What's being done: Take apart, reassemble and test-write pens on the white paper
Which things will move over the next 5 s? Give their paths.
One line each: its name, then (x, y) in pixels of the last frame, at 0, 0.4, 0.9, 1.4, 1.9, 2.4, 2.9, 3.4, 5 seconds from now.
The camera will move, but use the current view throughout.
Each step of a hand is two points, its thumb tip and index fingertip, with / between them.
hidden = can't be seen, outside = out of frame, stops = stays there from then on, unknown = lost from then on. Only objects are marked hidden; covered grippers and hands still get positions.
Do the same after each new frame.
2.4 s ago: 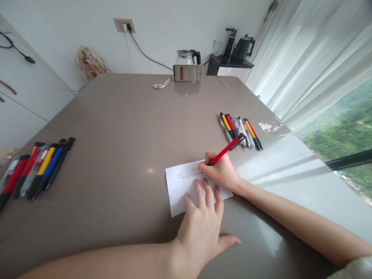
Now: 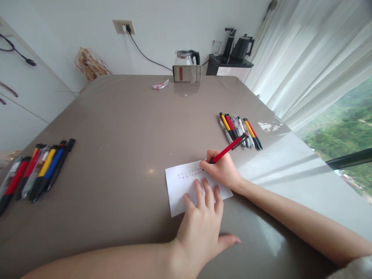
red pen with black grip: (227, 150) (227, 149) (227, 149) (226, 149) (227, 149) (244, 170) (222, 147) (236, 132) (215, 130)
black pen (barrel): (62, 164) (62, 164) (62, 164) (62, 164) (62, 164) (62, 164) (62, 164) (62, 164) (74, 144)
left hand: (240, 239)/(218, 189) (240, 239)/(219, 190) (239, 239)/(219, 189) (240, 240)/(219, 189) (240, 239)/(219, 190) (241, 240)/(218, 189) (243, 243)/(218, 189) (244, 245)/(219, 190) (74, 145)/(64, 152)
right hand: (206, 164)/(213, 167) (207, 165)/(214, 167) (207, 164)/(214, 167) (207, 165)/(215, 167) (207, 164)/(215, 167) (213, 147)/(213, 148) (231, 144)/(219, 133) (253, 126)/(253, 102) (218, 153)/(211, 146)

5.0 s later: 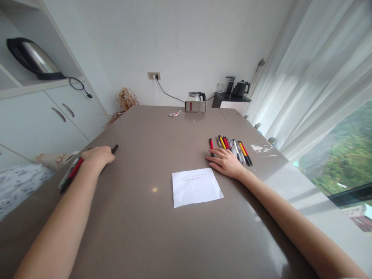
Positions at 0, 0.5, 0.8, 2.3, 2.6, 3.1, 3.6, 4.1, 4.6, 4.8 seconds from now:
red pen with black grip: (212, 146) (220, 148) stops
black pen (barrel): (115, 150) (116, 150) (120, 144) (191, 145) (190, 145) (187, 145) (199, 146) (199, 147) (202, 146) (199, 148)
left hand: (118, 149)/(109, 154) (115, 157)/(109, 155) (121, 151)/(113, 150) (178, 146)/(177, 154) (176, 145)/(172, 155) (175, 142)/(169, 153) (189, 159)/(186, 154) (190, 153)/(185, 161) (192, 151)/(186, 158) (189, 157)/(185, 154)
right hand: (213, 164)/(208, 158) (221, 156)/(224, 155) (220, 156)/(225, 155) (205, 140)/(205, 149) (204, 140)/(203, 148) (202, 140)/(201, 149) (194, 142)/(201, 154) (193, 146)/(199, 153) (196, 144)/(200, 152) (193, 145)/(200, 154)

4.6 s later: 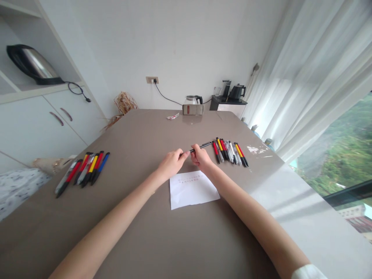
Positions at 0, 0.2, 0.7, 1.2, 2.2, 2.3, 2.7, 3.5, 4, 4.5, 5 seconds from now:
left hand: (189, 153)/(183, 160) (186, 160)/(182, 157) (187, 152)/(181, 163) (187, 155)/(183, 152) (176, 148)/(176, 160) (174, 147)/(178, 157) (180, 153)/(179, 152) (180, 154)/(179, 153) (179, 154)/(178, 149) (176, 151)/(177, 159) (175, 150)/(175, 151)
right hand: (193, 147)/(196, 154) (190, 148)/(197, 156) (190, 149)/(196, 154) (193, 145)/(196, 153) (190, 147)/(188, 153) (191, 147)/(188, 153) (193, 146)/(189, 153) (193, 146)/(190, 153) (193, 146)/(190, 153) (193, 147)/(191, 152) (197, 147)/(193, 148)

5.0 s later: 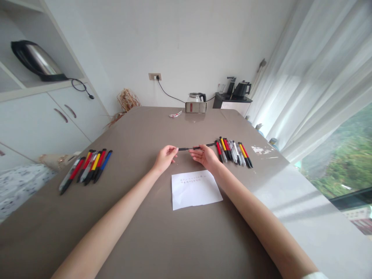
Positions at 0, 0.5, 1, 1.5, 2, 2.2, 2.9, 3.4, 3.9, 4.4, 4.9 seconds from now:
black pen (barrel): (202, 146) (204, 145) (206, 145) (206, 145) (205, 145) (205, 145) (210, 142) (210, 140) (209, 148) (205, 152) (201, 155)
black pen grip section: (183, 149) (180, 147) (172, 147) (180, 160) stops
left hand: (177, 149)/(177, 150) (175, 148)/(175, 148) (169, 146)/(170, 143) (181, 154)/(182, 152) (183, 155)/(184, 151) (183, 155)/(184, 153) (180, 154)/(181, 154) (180, 155)/(181, 154) (181, 156)/(184, 156) (184, 157)/(187, 155) (187, 162)/(190, 159)
right hand: (200, 146)/(196, 147) (202, 144)/(199, 145) (203, 145)/(200, 145) (203, 144)/(200, 146) (202, 144)/(199, 146) (201, 144)/(198, 147) (207, 141)/(205, 144) (204, 141)/(203, 140) (199, 147)/(197, 146) (197, 151)/(193, 151) (197, 155)/(191, 154)

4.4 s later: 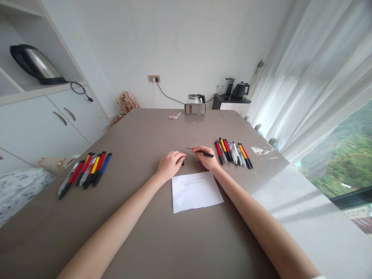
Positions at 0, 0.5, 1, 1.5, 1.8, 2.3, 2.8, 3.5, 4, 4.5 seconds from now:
black pen (barrel): (205, 153) (201, 157) (201, 156) (200, 156) (197, 160) (203, 153) (204, 154) (200, 156) stops
thin pen ink refill: (191, 149) (191, 151) (189, 150) (191, 149) (189, 150) (184, 149) (175, 145) (179, 147) (186, 149) (184, 158)
left hand: (184, 159)/(187, 157) (188, 164)/(190, 160) (189, 165)/(190, 163) (186, 162)/(188, 161) (185, 160)/(186, 158) (181, 153)/(183, 151) (175, 147)/(176, 147) (182, 150)/(181, 150) (184, 153)/(184, 149) (181, 156)/(183, 154)
right hand: (197, 152)/(193, 152) (197, 156)/(191, 155) (195, 154)/(190, 153) (196, 153)/(190, 153) (196, 159)/(187, 155) (191, 152)/(186, 150) (192, 151)/(186, 149) (188, 154)/(186, 154) (189, 155)/(188, 154) (191, 153)/(191, 154)

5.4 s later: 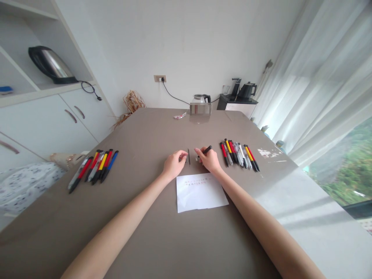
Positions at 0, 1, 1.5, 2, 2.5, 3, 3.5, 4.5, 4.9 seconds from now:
black pen (barrel): (206, 151) (203, 147) (194, 152) (192, 154) (192, 153) (194, 155) (204, 146) (208, 154) (207, 159)
left hand: (186, 157)/(189, 156) (186, 158)/(189, 156) (189, 156)/(190, 149) (188, 155)/(190, 153) (189, 155)/(190, 154) (188, 156)/(190, 154) (188, 155)/(189, 154) (194, 163)/(196, 161) (195, 165)/(199, 162)
right hand: (197, 149)/(200, 157) (199, 151)/(201, 157) (199, 155)/(195, 155) (194, 157)/(194, 151) (196, 158)/(191, 153) (196, 158)/(194, 156) (204, 148)/(201, 146) (204, 147)/(204, 147) (205, 155)/(205, 152)

